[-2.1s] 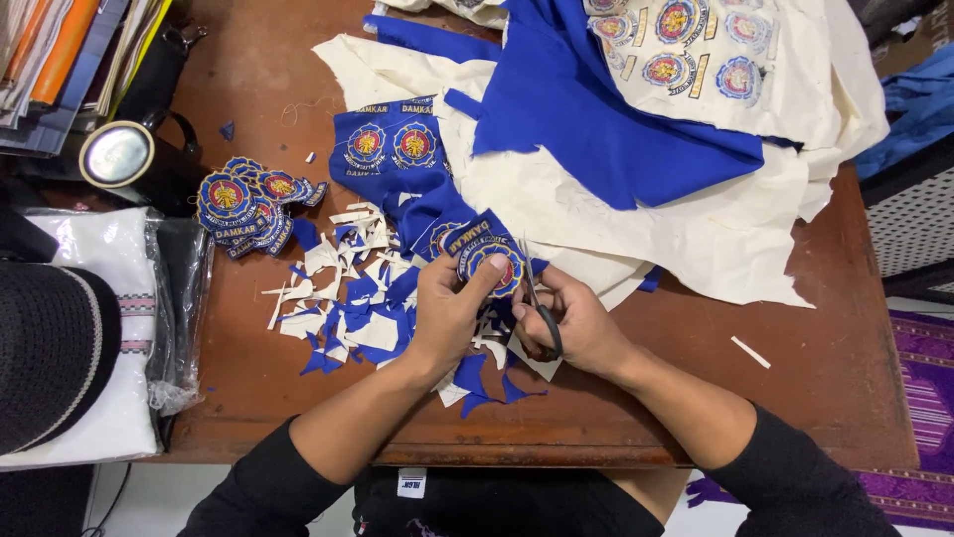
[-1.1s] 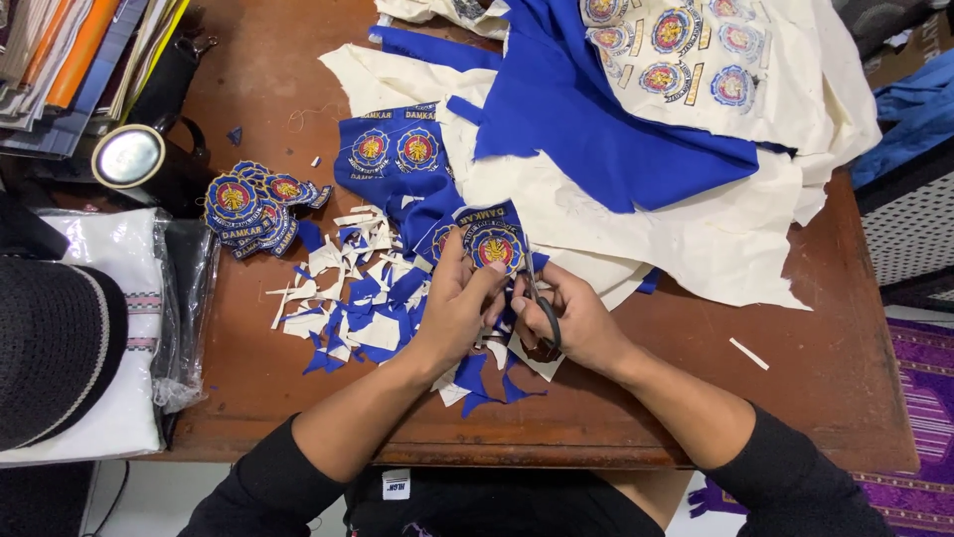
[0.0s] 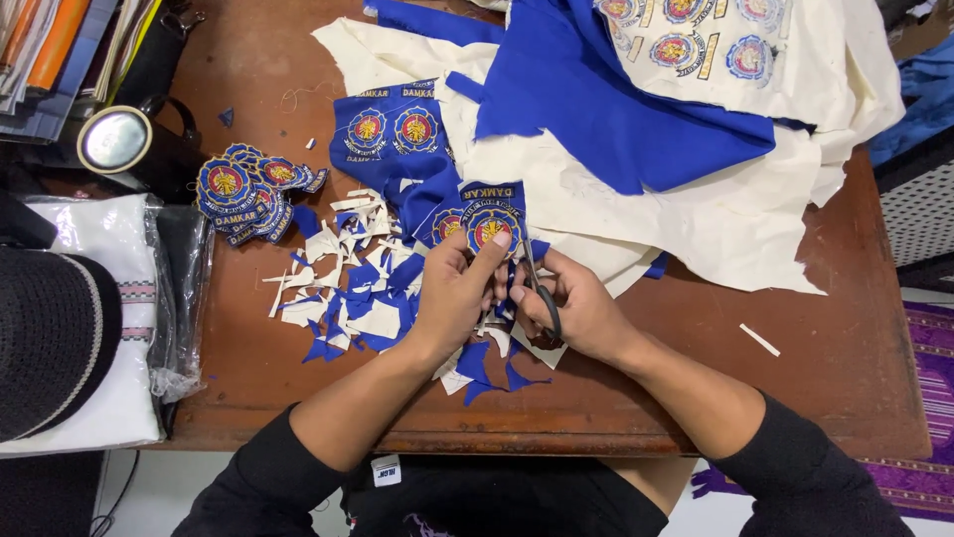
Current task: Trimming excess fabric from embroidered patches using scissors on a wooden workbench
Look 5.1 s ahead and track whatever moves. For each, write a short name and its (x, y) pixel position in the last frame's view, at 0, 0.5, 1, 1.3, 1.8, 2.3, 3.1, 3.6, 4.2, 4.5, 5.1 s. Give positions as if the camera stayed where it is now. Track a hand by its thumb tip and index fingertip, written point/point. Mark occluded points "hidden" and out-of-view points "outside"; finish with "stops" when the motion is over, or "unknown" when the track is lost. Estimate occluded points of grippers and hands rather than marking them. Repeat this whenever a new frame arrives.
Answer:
blue embroidered DAMKAR patch: (493, 219) (500, 220) (451, 197) (456, 198) (504, 261) (538, 258) (447, 195) (468, 207) (460, 204) (477, 213) (485, 218)
black-handled scissors: (537, 288) (541, 288) (534, 302) (524, 302) (544, 278) (545, 287) (565, 231) (537, 302) (539, 299) (545, 289) (548, 289)
left hand: (503, 236)/(506, 260) (518, 238)/(515, 261) (473, 212)/(474, 243) (475, 213)/(477, 240) (520, 261)/(525, 266) (548, 271)/(543, 281) (465, 212)/(467, 227) (481, 227)/(481, 238) (475, 223)/(487, 246) (483, 231)/(495, 259) (490, 236)/(502, 268)
right hand: (509, 292)/(510, 287) (512, 292)/(512, 283) (501, 348)/(497, 284) (499, 358)/(496, 300) (518, 292)/(527, 275) (521, 297)/(527, 280) (560, 259)/(551, 223) (557, 340)/(521, 301) (547, 334)/(525, 296) (554, 323)/(533, 284) (559, 321)/(538, 286)

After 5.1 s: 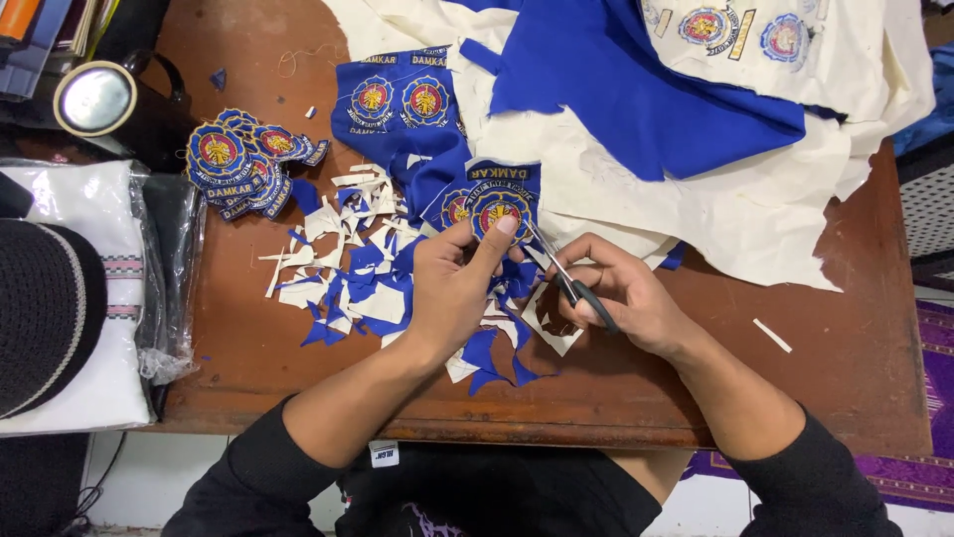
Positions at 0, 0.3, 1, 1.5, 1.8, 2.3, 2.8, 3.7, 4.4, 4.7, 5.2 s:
blue embroidered DAMKAR patch: (502, 201) (498, 201) (507, 211) (501, 207) (500, 221) (495, 218) (493, 208) (504, 233) stops
black-handled scissors: (565, 279) (565, 282) (564, 277) (571, 272) (577, 263) (560, 275) (553, 290) (560, 280) stops
left hand: (507, 222)/(518, 255) (506, 217)/(518, 253) (515, 239)/(514, 281) (508, 230)/(523, 246) (506, 234)/(513, 219) (524, 230)/(515, 241) (509, 223)/(504, 232) (535, 237)/(532, 267) (539, 241)/(529, 262) stops
right hand: (577, 314)/(553, 275) (576, 314)/(552, 276) (571, 305)/(543, 263) (570, 299)/(558, 251) (567, 290)/(563, 243) (555, 304)/(556, 256) (555, 327)/(543, 280) (552, 302)/(538, 269) (563, 302)/(540, 278) stops

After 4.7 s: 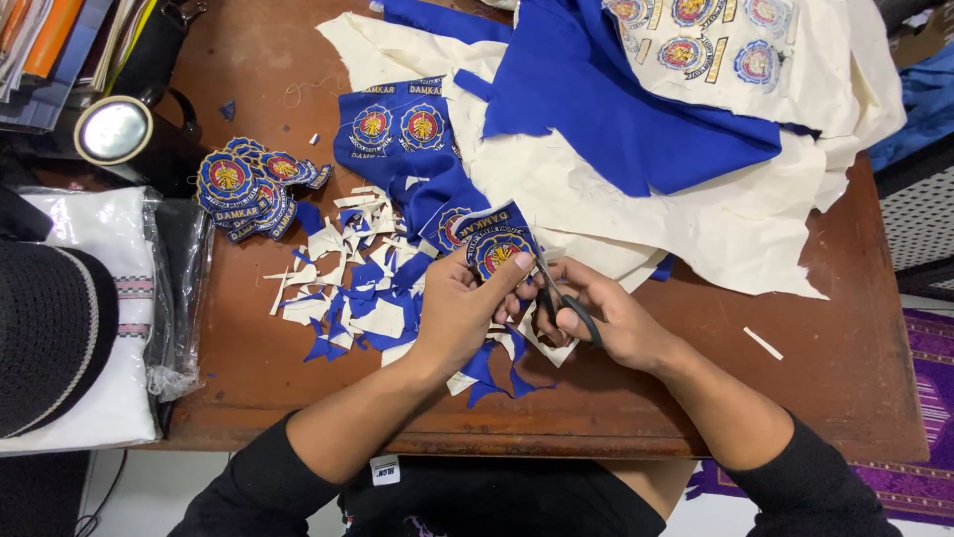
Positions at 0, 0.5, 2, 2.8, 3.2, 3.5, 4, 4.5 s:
left hand: (530, 256)/(521, 275) (532, 260)/(524, 276) (535, 267)/(528, 282) (534, 267)/(528, 290) stops

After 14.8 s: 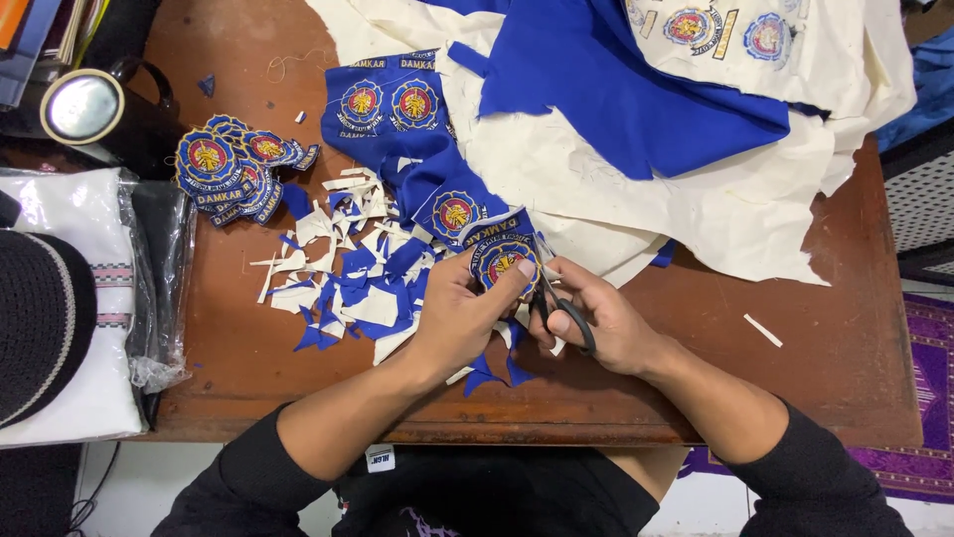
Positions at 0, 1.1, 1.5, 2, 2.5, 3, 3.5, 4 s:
left hand: (525, 261)/(518, 289) (528, 266)/(515, 298) (529, 264)/(516, 297) (526, 263)/(516, 296) (528, 266)/(516, 296) (527, 264)/(516, 295) (530, 266)/(517, 298) (543, 269)/(531, 297)

